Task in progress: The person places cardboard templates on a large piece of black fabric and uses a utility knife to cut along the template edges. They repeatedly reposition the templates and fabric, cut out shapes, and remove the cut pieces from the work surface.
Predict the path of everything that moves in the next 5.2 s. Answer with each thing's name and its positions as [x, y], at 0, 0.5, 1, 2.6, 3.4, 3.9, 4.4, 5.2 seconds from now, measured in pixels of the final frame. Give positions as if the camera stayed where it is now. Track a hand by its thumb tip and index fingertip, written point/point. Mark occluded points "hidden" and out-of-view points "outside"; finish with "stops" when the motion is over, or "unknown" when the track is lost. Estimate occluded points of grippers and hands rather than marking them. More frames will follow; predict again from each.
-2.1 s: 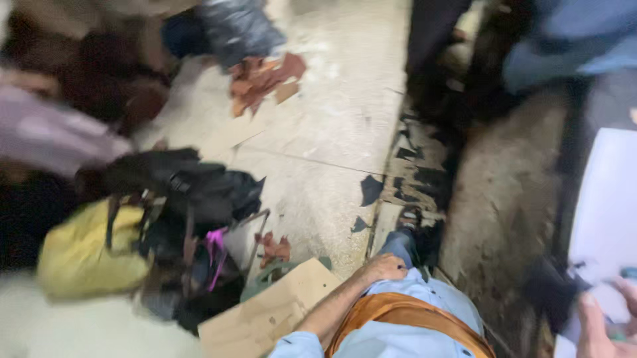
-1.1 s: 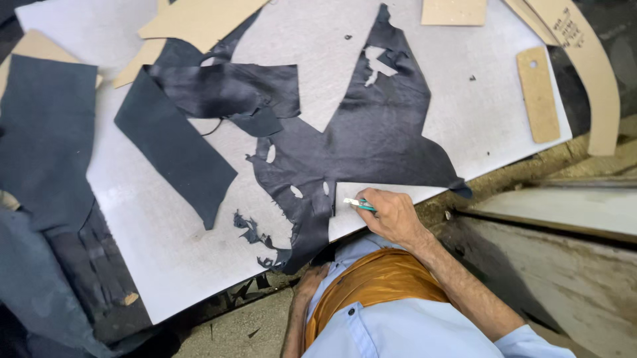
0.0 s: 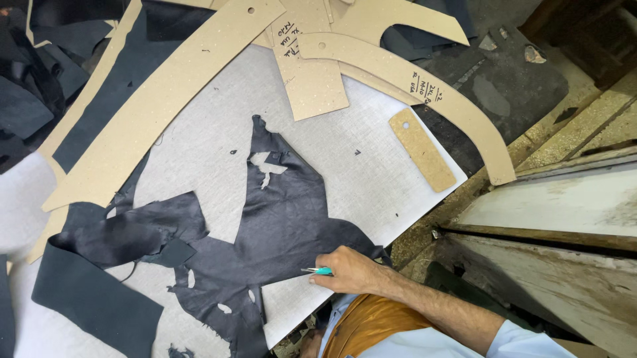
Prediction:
teal utility knife: [320, 271] [320, 268] [323, 259] [318, 118] hidden hidden hidden [441, 140]
curved tapered cardboard template with hole: hidden hidden hidden outside hidden hidden outside [388, 111]
left hand: [331, 310]/[327, 309] [331, 321]/[333, 321] [310, 337]/[313, 340] [306, 222]/[262, 200] unknown
right hand: [312, 282]/[324, 276] [306, 277]/[322, 272] [304, 269]/[320, 270] [300, 129]/[303, 115] unknown

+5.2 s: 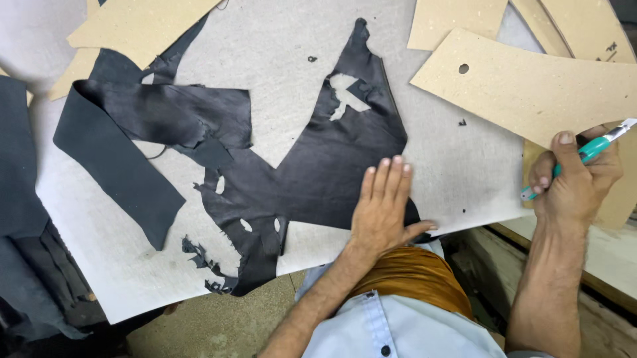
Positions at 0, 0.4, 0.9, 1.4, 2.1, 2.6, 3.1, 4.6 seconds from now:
teal utility knife: [582, 156] [582, 235] [502, 263] [459, 223] [418, 177] [424, 189] [430, 199] [399, 185]
curved tapered cardboard template with hole: [552, 94] [554, 181] [476, 226] [426, 193] [382, 139] [382, 155] [381, 168] [440, 9]
wide flared cardboard template: outside outside outside outside outside outside outside [337, 190]
flared dark leather panel: outside outside outside outside outside outside outside [115, 258]
left hand: [432, 227]/[403, 167] [337, 223]/[293, 175] [270, 234]/[236, 205] [231, 217]/[221, 202] outside outside outside [99, 263]/[92, 248]
right hand: [561, 133]/[570, 142] [562, 212]/[572, 224] [489, 243]/[498, 243] [441, 208]/[448, 204] [399, 170]/[411, 163] unknown

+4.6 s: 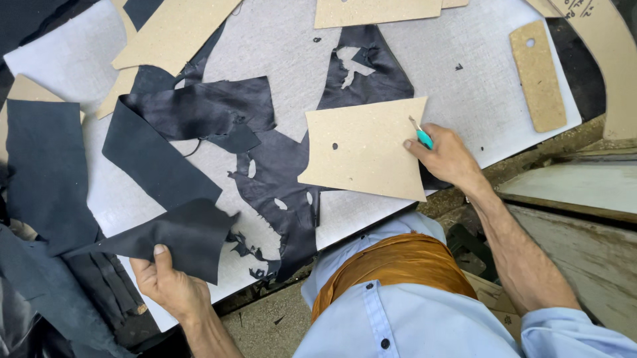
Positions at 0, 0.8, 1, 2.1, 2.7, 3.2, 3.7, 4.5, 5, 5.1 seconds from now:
teal utility knife: [423, 136] [376, 11] outside [455, 123] [444, 189] [491, 155] [445, 162] [449, 164] [438, 179] [440, 186]
curved tapered cardboard template with hole: [383, 10] [383, 10] [383, 10] [405, 103] [325, 168] [387, 149] [355, 159] [336, 163] [342, 164] [342, 163]
wide flared cardboard template: [366, 149] outside [281, 41] stops
flared dark leather panel: [174, 237] [187, 116] [141, 5] [205, 25] stops
left hand: [159, 247]/[151, 232] [159, 125]/[120, 89] [124, 27]/outside [351, 228]/[329, 207] [314, 205]/[319, 195] [292, 168]/[285, 144] [273, 196]/[265, 182] [268, 199]/[260, 190] stops
right hand: [409, 144]/[415, 142] [352, 7]/[350, 13] outside [429, 117]/[425, 117] [404, 188]/[408, 165] [461, 152]/[466, 161] [421, 160]/[422, 159] [428, 166]/[438, 143] [416, 185]/[426, 156] [418, 185]/[426, 162]

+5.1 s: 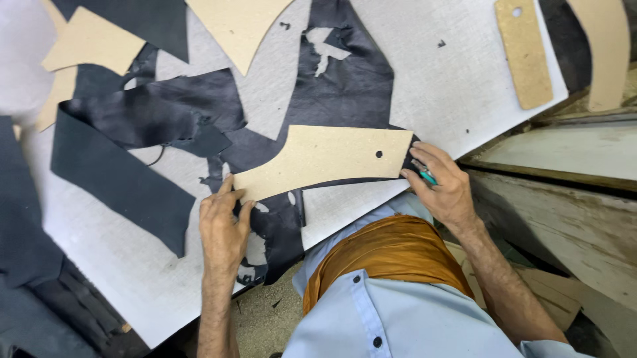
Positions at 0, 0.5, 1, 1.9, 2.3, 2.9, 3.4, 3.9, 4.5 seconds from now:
teal utility knife: [426, 175] [412, 189] [425, 185] [414, 181] [413, 189] [415, 191] [415, 191] [413, 193] [429, 155]
left hand: [251, 204]/[242, 194] [247, 207]/[237, 195] [223, 193]/[212, 190] [224, 186]/[219, 182] [248, 206]/[240, 191] [245, 205]/[240, 190] [246, 205]/[240, 190] [242, 207]/[236, 192] [283, 188]/[255, 177]
right hand: [404, 175]/[411, 151] [406, 183]/[404, 163] [408, 178]/[410, 158] [397, 177]/[401, 156] [398, 182]/[401, 166] [400, 183]/[401, 170] [400, 183]/[401, 169] [404, 183]/[407, 167] [415, 159]/[429, 160]

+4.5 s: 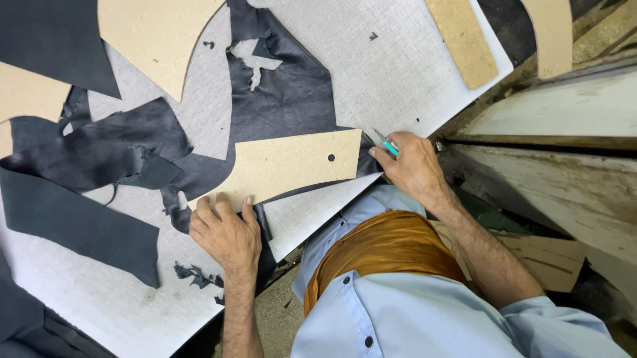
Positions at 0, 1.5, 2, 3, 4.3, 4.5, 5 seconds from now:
teal utility knife: [388, 145] [387, 158] [291, 193] [458, 191] [369, 172] [352, 162] [318, 143]
curved tapered cardboard template with hole: [277, 166] [283, 166] [291, 159] [283, 168] [271, 168] [270, 168] [262, 175]
left hand: [251, 200]/[221, 195] [163, 229]/[159, 221] [250, 180]/[274, 152] [228, 195]/[269, 161] [317, 180]/[330, 149] [341, 229]/[321, 174] [343, 241]/[320, 183]
right hand: [375, 152]/[390, 151] [375, 161]/[374, 150] [253, 223]/[234, 218] [392, 186]/[384, 176] [355, 171]/[356, 160] [276, 148]/[270, 136] [265, 153]/[253, 139]

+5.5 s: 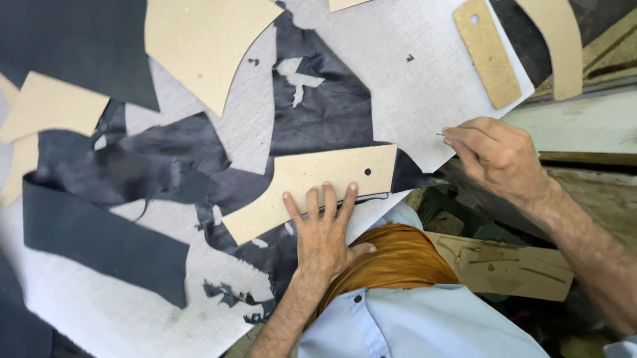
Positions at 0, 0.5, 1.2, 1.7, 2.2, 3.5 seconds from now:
teal utility knife: [448, 136] [395, 148] [328, 164] [315, 83] [271, 123] [352, 169]
curved tapered cardboard template with hole: [309, 182] [332, 160] [330, 157] [328, 181] [337, 177] [298, 178]
left hand: [373, 253]/[352, 188] [354, 245]/[314, 203] [363, 251]/[322, 208] [360, 247]/[319, 204] [369, 230]/[324, 193] [320, 224]/[281, 204]
right hand: [448, 148]/[444, 139] [286, 198]/[275, 191] [287, 202]/[268, 190] [307, 141]/[293, 144] [276, 180]/[256, 188] [331, 179]/[320, 153]

